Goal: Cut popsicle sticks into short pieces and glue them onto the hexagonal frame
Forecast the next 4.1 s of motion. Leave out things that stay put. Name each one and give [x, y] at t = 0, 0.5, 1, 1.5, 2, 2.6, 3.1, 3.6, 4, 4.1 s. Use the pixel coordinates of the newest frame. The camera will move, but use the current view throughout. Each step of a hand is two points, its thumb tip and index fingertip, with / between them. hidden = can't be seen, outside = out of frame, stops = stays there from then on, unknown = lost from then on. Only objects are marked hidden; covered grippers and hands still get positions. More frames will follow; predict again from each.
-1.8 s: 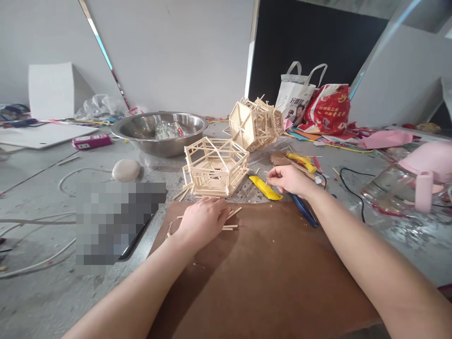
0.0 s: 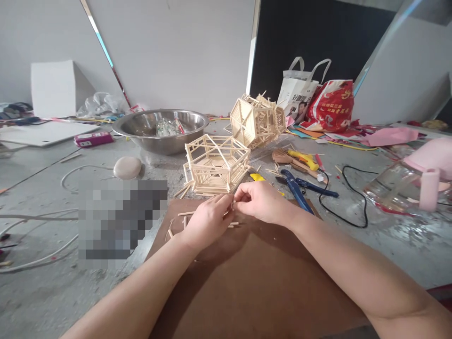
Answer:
yellow hot glue gun: [304, 159] [304, 159] [300, 158] [308, 142] [275, 180] [277, 181] [274, 187] stops
short wooden stick: [234, 198] [229, 193] [228, 198] [232, 201] [234, 193] [233, 188] [233, 194] stops
left hand: [232, 210]/[231, 210] [231, 203]/[231, 203] [225, 203]/[232, 201] [232, 203]/[232, 201] [229, 197]/[226, 206] [228, 194]/[224, 200] [228, 193]/[225, 200] [227, 195]/[225, 191] [227, 202]/[227, 189] [231, 203]/[228, 190]
right hand: [238, 206]/[237, 206] [294, 148]/[295, 149] [300, 160]/[306, 163] [308, 152]/[309, 153] [276, 200]/[271, 194] [272, 202]/[270, 198] [268, 203]/[267, 200] [270, 197]/[268, 198] stops

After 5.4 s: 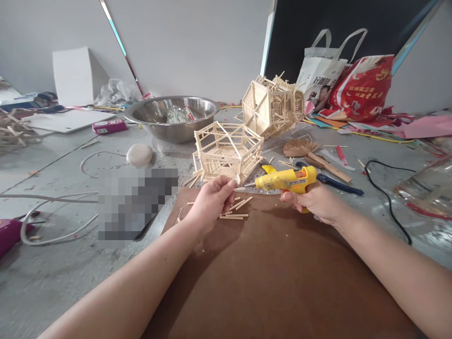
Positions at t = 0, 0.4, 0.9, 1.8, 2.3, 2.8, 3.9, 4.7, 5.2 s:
yellow hot glue gun: [291, 180] [289, 180] [289, 180] [289, 180] [331, 138] [315, 150] [322, 153] stops
short wooden stick: [241, 186] [241, 188] [241, 187] [241, 187] [244, 193] [241, 194] [250, 195] [250, 181] [247, 180]
left hand: [238, 183]/[232, 192] [239, 183]/[234, 190] [239, 183]/[234, 191] [238, 183]/[233, 190] [242, 186]/[238, 191] [242, 188]/[238, 192] [249, 208]/[252, 181] [233, 193]/[232, 195] [237, 197]/[239, 193]
right hand: [283, 197]/[281, 193] [281, 197]/[276, 190] [280, 199]/[278, 192] [280, 198]/[279, 191] [324, 142]/[326, 149] [315, 147]/[322, 146] [251, 205]/[250, 206] [252, 183]/[249, 180] [250, 183]/[245, 179]

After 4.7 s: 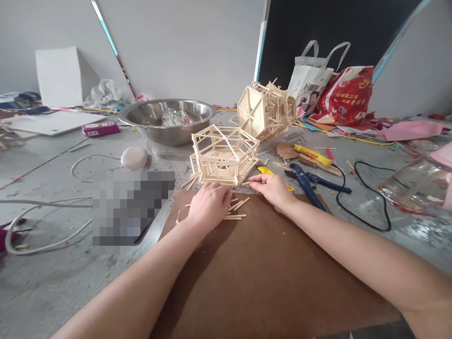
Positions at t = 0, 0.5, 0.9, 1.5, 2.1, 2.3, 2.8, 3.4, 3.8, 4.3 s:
left hand: [231, 194]/[230, 197] [234, 199]/[237, 194] [238, 200]/[237, 196] stops

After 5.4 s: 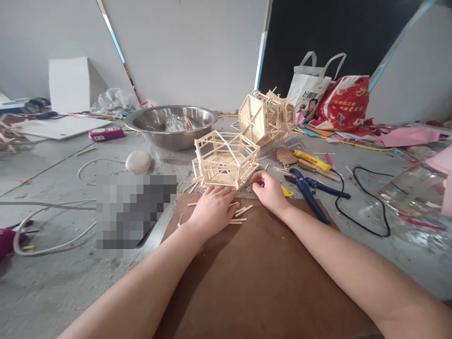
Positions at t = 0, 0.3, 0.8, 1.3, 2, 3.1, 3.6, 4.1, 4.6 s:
short wooden stick: hidden hidden hidden hidden [245, 212] [230, 161] stops
left hand: [237, 204]/[236, 202] [219, 184]/[219, 186] [195, 170]/[198, 171] [188, 169]/[194, 175] [241, 208]/[236, 213] [232, 156]/[226, 160] [233, 155]/[229, 156] [233, 157]/[228, 159] [231, 158]/[226, 162]
right hand: [256, 185]/[252, 182] [258, 181]/[253, 180] [257, 183]/[252, 180] [258, 184]/[255, 184] [253, 212]/[253, 214] [249, 173]/[250, 175] [249, 175]/[250, 179] [248, 178]/[249, 181] [245, 179]/[245, 184]

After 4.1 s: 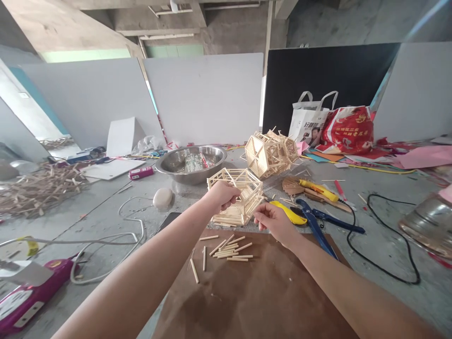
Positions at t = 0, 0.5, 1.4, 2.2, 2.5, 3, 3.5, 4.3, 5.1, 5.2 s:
yellow hot glue gun: [320, 190] [320, 190] [320, 190] [320, 190] [320, 190] [314, 186] [323, 178] [275, 187] [271, 190] [271, 191]
short wooden stick: [239, 197] [240, 199] [240, 192] [239, 195] [240, 192] [235, 182] [225, 175] [228, 181] stops
left hand: [241, 194]/[236, 196] [239, 194]/[235, 198] [239, 192]/[240, 191] [236, 195]/[243, 194] [236, 195]/[241, 194] [234, 186]/[238, 185] [230, 181]/[232, 182] [223, 178]/[224, 181] stops
right hand: [254, 214]/[256, 217] [251, 214]/[252, 219] [251, 223]/[249, 227] [254, 222]/[248, 211] [256, 215]/[250, 213] [317, 183]/[320, 183] [324, 184]/[324, 186] [270, 193]/[271, 200] [264, 195]/[270, 204] [264, 196]/[270, 203]

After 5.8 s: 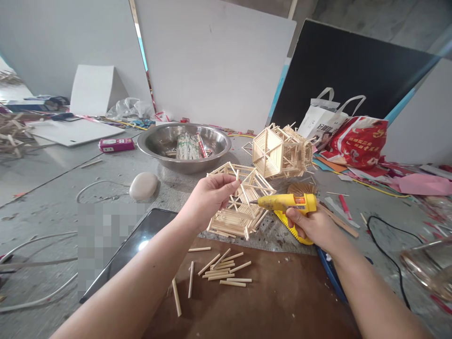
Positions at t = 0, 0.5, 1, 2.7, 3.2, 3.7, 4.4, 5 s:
yellow hot glue gun: [292, 205] [294, 206] [297, 208] hidden [302, 211] [326, 200] hidden hidden
short wooden stick: [244, 192] [244, 192] [246, 194] [246, 199] [246, 198] [245, 189] [247, 190] [258, 201]
left hand: [242, 183]/[241, 188] [243, 183]/[241, 188] [242, 184]/[242, 188] [243, 188]/[241, 188] [243, 188]/[241, 188] [243, 184]/[240, 185] [245, 185]/[242, 189] [252, 201]/[251, 211]

